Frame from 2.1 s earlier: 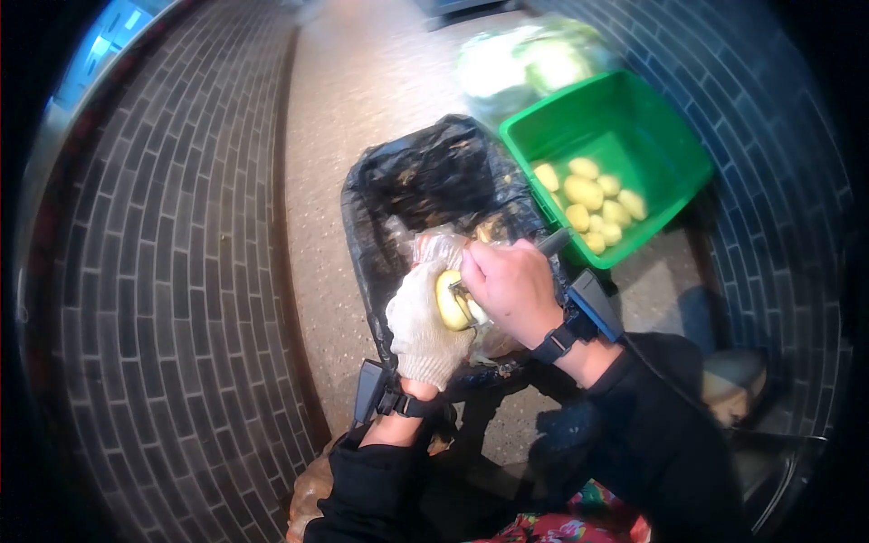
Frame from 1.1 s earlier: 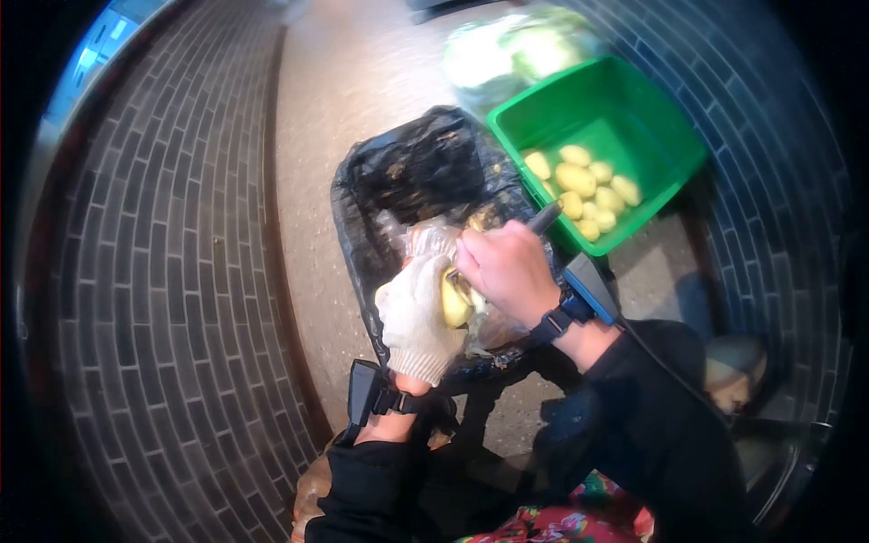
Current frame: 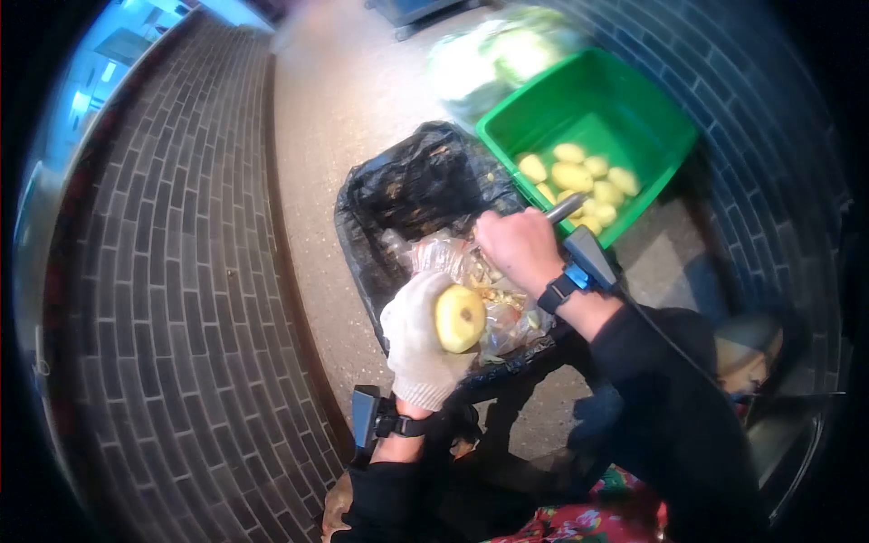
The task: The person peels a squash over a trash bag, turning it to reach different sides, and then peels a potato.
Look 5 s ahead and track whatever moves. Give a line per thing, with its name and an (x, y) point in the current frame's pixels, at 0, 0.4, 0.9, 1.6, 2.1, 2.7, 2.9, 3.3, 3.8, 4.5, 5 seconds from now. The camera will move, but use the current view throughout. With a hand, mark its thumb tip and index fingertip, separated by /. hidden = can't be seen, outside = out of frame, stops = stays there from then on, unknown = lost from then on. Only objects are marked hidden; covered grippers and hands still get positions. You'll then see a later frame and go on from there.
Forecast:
long peeled yellow squash: (459, 318) (449, 312) (446, 301) (453, 312) (435, 301) (451, 311) (445, 303) (454, 307) (452, 306) (455, 308) (450, 301)
metal vegetable peeler: (527, 232) (488, 257) (512, 242) (519, 235) (483, 265) (525, 225) (493, 251) (487, 268) (521, 242) (487, 262) (505, 247)
left hand: (467, 324)/(447, 279) (462, 317)/(422, 254) (459, 313)/(419, 256) (471, 329)/(446, 278) (462, 317)/(426, 266) (467, 336)/(445, 274) (461, 321)/(437, 268) (471, 326)/(442, 270) (469, 323)/(443, 265) (471, 317)/(421, 250) (465, 319)/(420, 248)
right hand: (480, 228)/(490, 237) (443, 254)/(461, 264) (461, 231)/(476, 243) (470, 241)/(484, 249) (441, 270)/(455, 275) (476, 226)/(490, 236) (452, 250)/(469, 258) (447, 267)/(461, 271) (477, 236)/(492, 245) (444, 262)/(462, 271) (455, 237)/(471, 248)

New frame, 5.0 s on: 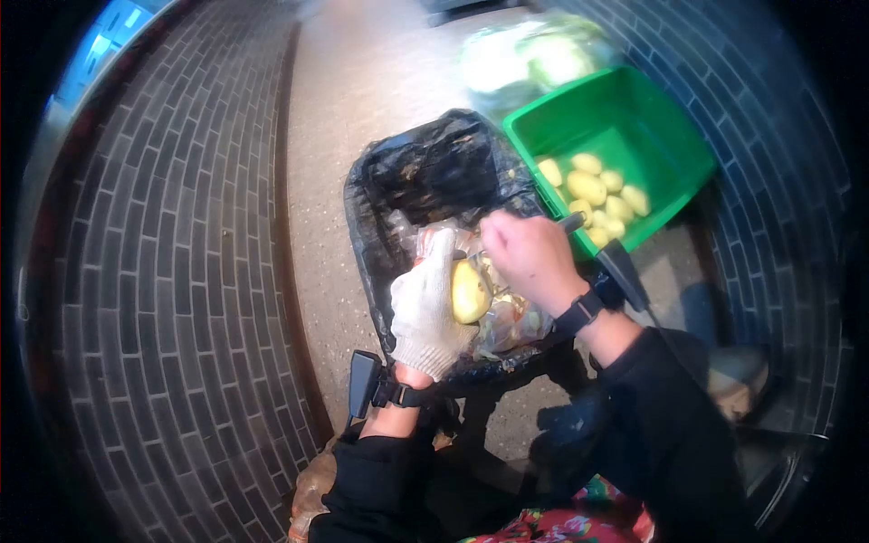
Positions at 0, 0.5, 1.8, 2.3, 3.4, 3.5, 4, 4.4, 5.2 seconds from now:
long peeled yellow squash: (468, 291) (456, 288) (443, 343) (433, 317) (449, 315) (453, 316) (452, 302) (469, 296) (464, 307)
metal vegetable peeler: (532, 243) (540, 244) (526, 295) (520, 277) (508, 289) (512, 280) (523, 281) (529, 268) (554, 254)
left hand: (479, 311)/(447, 231) (461, 297)/(437, 236) (449, 351)/(456, 289) (439, 330)/(434, 280) (462, 336)/(449, 281) (464, 336)/(453, 283) (475, 337)/(453, 270) (487, 318)/(456, 263) (485, 334)/(458, 271)
right hand: (484, 225)/(497, 239) (495, 224)/(508, 241) (509, 288)/(527, 291) (514, 275)/(539, 275) (509, 281)/(513, 287) (508, 280)/(520, 287) (507, 248)/(518, 283) (495, 262)/(505, 282) (520, 240)/(528, 260)

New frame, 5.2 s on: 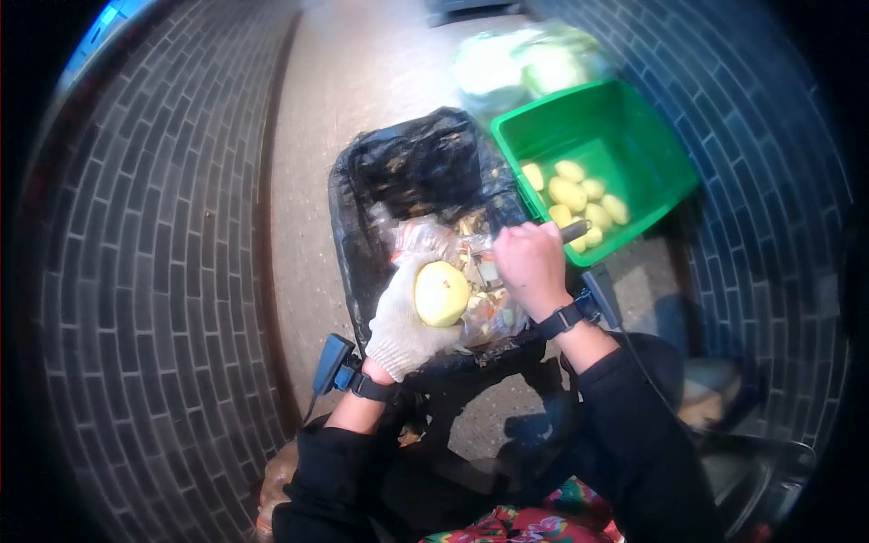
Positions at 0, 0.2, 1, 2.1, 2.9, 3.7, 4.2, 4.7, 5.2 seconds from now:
long peeled yellow squash: (441, 293) (446, 290) (444, 285) (452, 293) (454, 303) (467, 230) (505, 235) (461, 257) (465, 258)
metal vegetable peeler: (532, 248) (506, 265) (497, 267) (502, 270) (527, 249) (560, 233) (572, 222) (529, 235) (537, 232)
left hand: (460, 322)/(437, 258) (462, 314)/(439, 254) (459, 301)/(434, 250) (472, 319)/(451, 256) (461, 329)/(452, 265) (415, 203)/(439, 202) (472, 236)/(478, 222) (481, 291)/(446, 232) (484, 289)/(446, 241)
right hand: (500, 233)/(506, 254) (479, 254)/(486, 274) (474, 251)/(478, 267) (474, 254)/(482, 278) (493, 238)/(503, 260) (563, 190)/(555, 235) (582, 180)/(565, 230) (498, 215)/(505, 241) (506, 215)/(512, 240)

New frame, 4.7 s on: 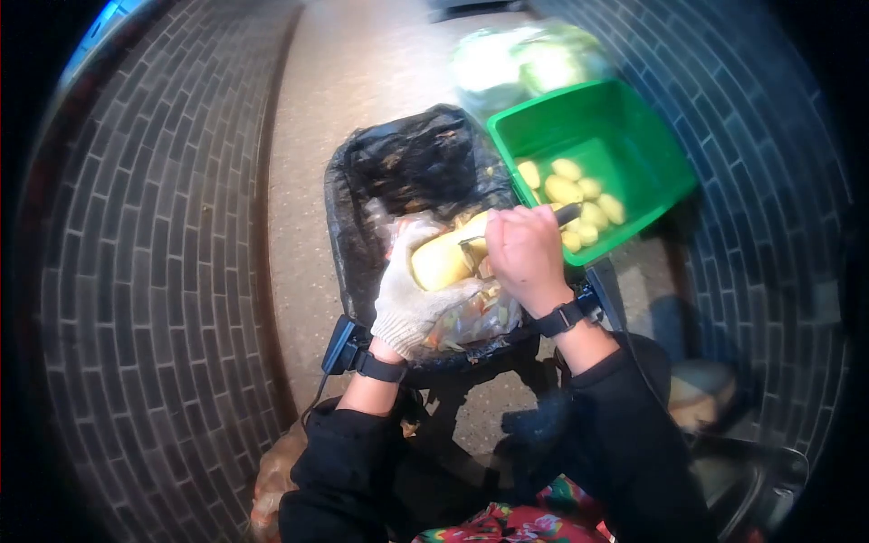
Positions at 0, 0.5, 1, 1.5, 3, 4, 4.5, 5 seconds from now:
long peeled yellow squash: (452, 255) (457, 256) (449, 248) (445, 257) (453, 263) (434, 265) (442, 272) (419, 265)
metal vegetable peeler: (520, 235) (528, 232) (538, 219) (514, 232) (523, 218) (539, 217) (544, 209) (515, 224)
left hand: (471, 289)/(437, 230) (474, 287)/(438, 239) (418, 255)/(424, 238) (469, 285)/(428, 247) (422, 251)/(449, 241) (410, 258)/(428, 252) (416, 262)/(440, 254) (377, 252)/(418, 254)
right hand: (489, 215)/(496, 241) (497, 214)/(503, 239) (508, 197)/(510, 227) (481, 219)/(488, 243) (493, 203)/(501, 228) (504, 200)/(511, 226) (499, 197)/(505, 222) (480, 204)/(488, 234)

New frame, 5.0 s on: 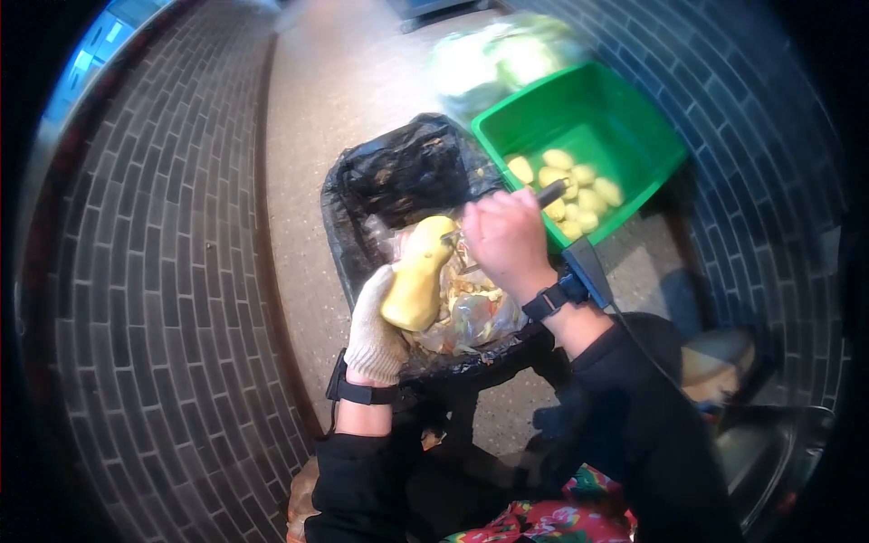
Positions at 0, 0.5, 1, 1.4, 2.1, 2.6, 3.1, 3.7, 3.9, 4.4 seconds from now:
long peeled yellow squash: (418, 274) (435, 284) (354, 259) (443, 180) (543, 188) stops
metal vegetable peeler: (505, 221) (509, 218) (486, 270) (591, 199) (707, 163) (537, 233) (477, 340) (350, 532) outside (491, 265)
brown unpeeled potato: hidden hidden hidden hidden hidden hidden outside outside outside (125, 340)
left hand: (376, 267)/(417, 264) (410, 276)/(431, 259) (338, 263)/(352, 243) (487, 199)/(464, 154) (558, 152)/(549, 132) (232, 542)/(206, 528) outside (330, 537)/(318, 534) outside (118, 323)/(119, 292)
right hand: (468, 207)/(481, 235) (470, 211)/(483, 234) (461, 268)/(477, 269) (586, 156)/(573, 176) (732, 144)/(699, 147) (521, 252)/(519, 235) (470, 352)/(469, 339) (344, 533)/(341, 527) outside (483, 293)/(471, 300)

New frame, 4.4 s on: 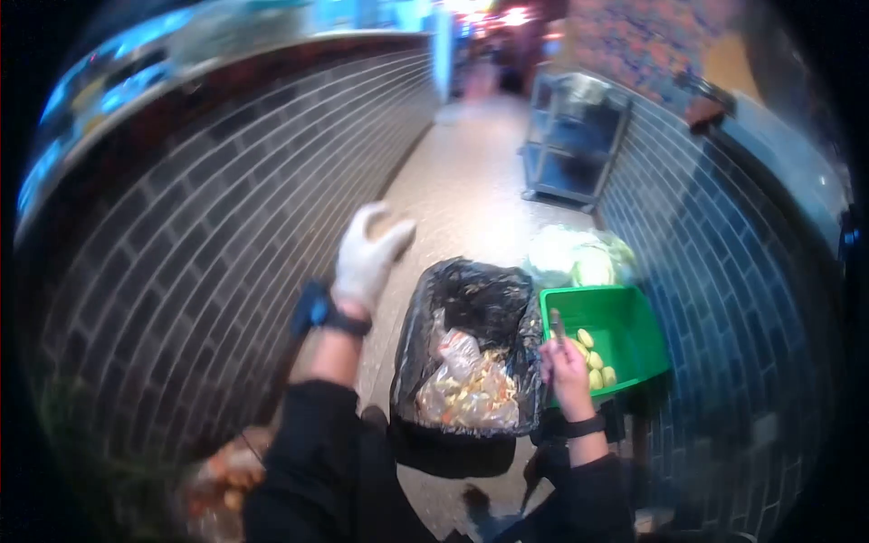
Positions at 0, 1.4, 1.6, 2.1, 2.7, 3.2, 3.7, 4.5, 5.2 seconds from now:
metal vegetable peeler: (558, 335) (504, 347) (515, 344) (512, 340) (505, 363) (503, 362) (499, 362) (496, 358) (490, 363)
brown unpeeled potato: (386, 232) (476, 338) (480, 337) (486, 339) (475, 336) (477, 338) (477, 339) (480, 338) (472, 328)
left hand: (410, 225)/(393, 211) (470, 318)/(480, 321) (472, 310)/(485, 321) (490, 324)/(493, 321) (489, 328)/(481, 324) (488, 327)/(485, 327) (487, 325)/(485, 324) (485, 321)/(482, 322) (483, 315)/(476, 314)
right hand: (549, 345)/(540, 348) (506, 352)/(506, 354) (520, 349)/(516, 353) (515, 341)/(513, 346) (498, 351)/(495, 360) (495, 358)/(493, 366) (493, 360)/(490, 368) (492, 359)/(489, 370) (485, 364)/(482, 374)

